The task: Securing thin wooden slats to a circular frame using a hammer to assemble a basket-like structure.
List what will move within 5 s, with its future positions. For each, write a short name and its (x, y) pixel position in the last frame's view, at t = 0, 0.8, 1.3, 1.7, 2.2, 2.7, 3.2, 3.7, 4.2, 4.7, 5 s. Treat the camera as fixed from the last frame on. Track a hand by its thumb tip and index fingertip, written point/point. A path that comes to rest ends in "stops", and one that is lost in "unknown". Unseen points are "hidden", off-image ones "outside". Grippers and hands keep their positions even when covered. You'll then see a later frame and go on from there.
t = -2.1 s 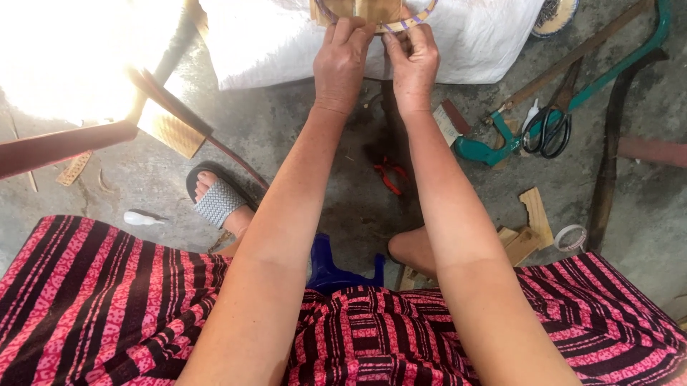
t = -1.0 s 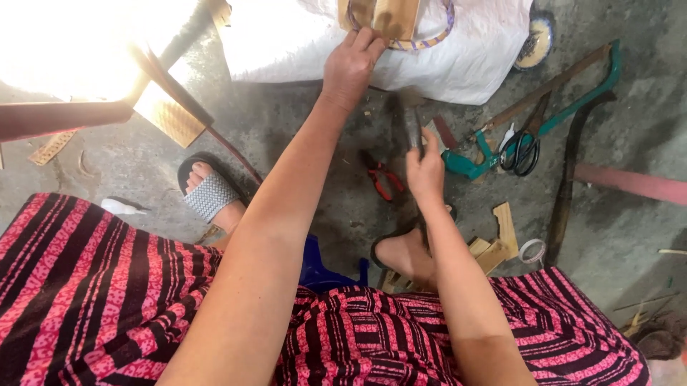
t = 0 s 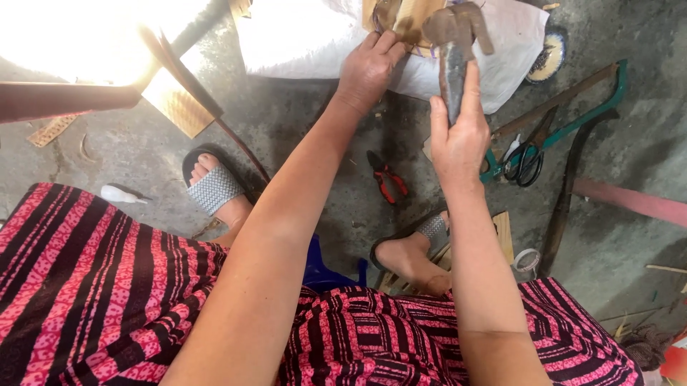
claw hammer with dark handle: (453, 77) (448, 89) (394, 150) (404, 160) stops
left hand: (392, 49)/(401, 45) (391, 58)/(399, 50) (392, 51)/(399, 46) (396, 42)/(387, 46) (383, 54)/(392, 43) (395, 44)/(388, 39) (397, 44)/(390, 43) (388, 46)/(394, 46) (369, 57)/(391, 47) (380, 48)/(394, 44) (379, 55)/(399, 36)
right hand: (435, 99)/(473, 65) (436, 112)/(466, 81) (396, 155)/(405, 133) (416, 68)/(417, 54) (412, 38)/(416, 36) (434, 73)/(428, 58) (448, 12)/(458, 22) (433, 20)/(432, 18) (480, 35)/(480, 27) (429, 39)/(422, 35) (424, 40)/(417, 37)

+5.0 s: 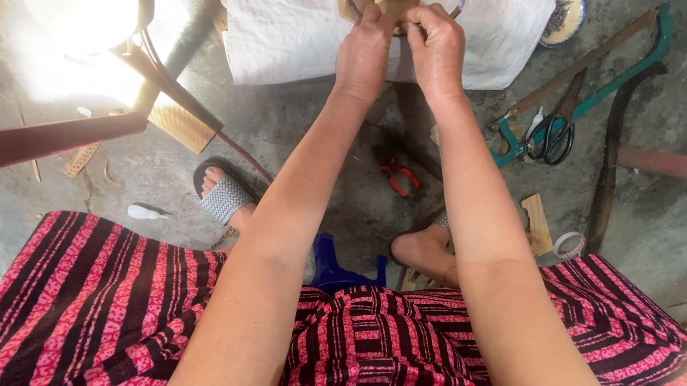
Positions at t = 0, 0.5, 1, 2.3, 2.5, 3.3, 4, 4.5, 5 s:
claw hammer with dark handle: (414, 153) (414, 153) (414, 153) (417, 129) (447, 103) (426, 65) (424, 67) (432, 64) (426, 64)
left hand: (369, 46)/(387, 23) (383, 27)/(389, 25) (384, 23)/(391, 23) (393, 29)/(389, 31) (398, 28)/(391, 34) (396, 32)/(396, 30) (384, 38)/(391, 31) (385, 48)/(396, 33) (389, 44)/(393, 33)
right hand: (409, 23)/(400, 21) (408, 21)/(400, 22) (410, 20)/(401, 26) (415, 138)/(419, 124) (430, 116)/(449, 90) (418, 85)/(445, 46) stops

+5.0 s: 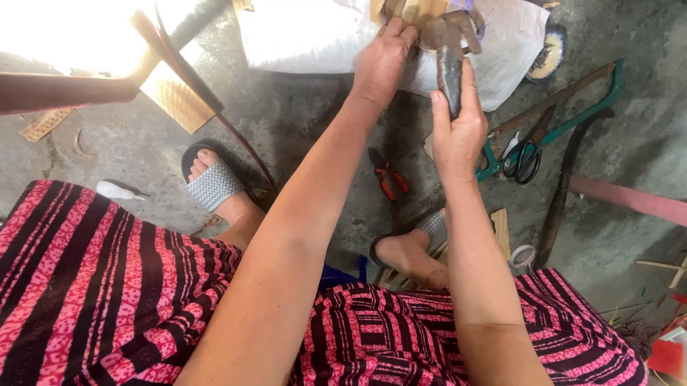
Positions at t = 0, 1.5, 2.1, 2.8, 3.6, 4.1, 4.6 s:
claw hammer with dark handle: (451, 75) (458, 69) (452, 68) (449, 75) (452, 78) (456, 101) (399, 151)
right hand: (439, 92)/(470, 61) (443, 87)/(477, 55) (441, 83)/(472, 51) (438, 92)/(469, 63) (440, 92)/(470, 61) (442, 116)/(471, 92) (394, 156)/(406, 144)

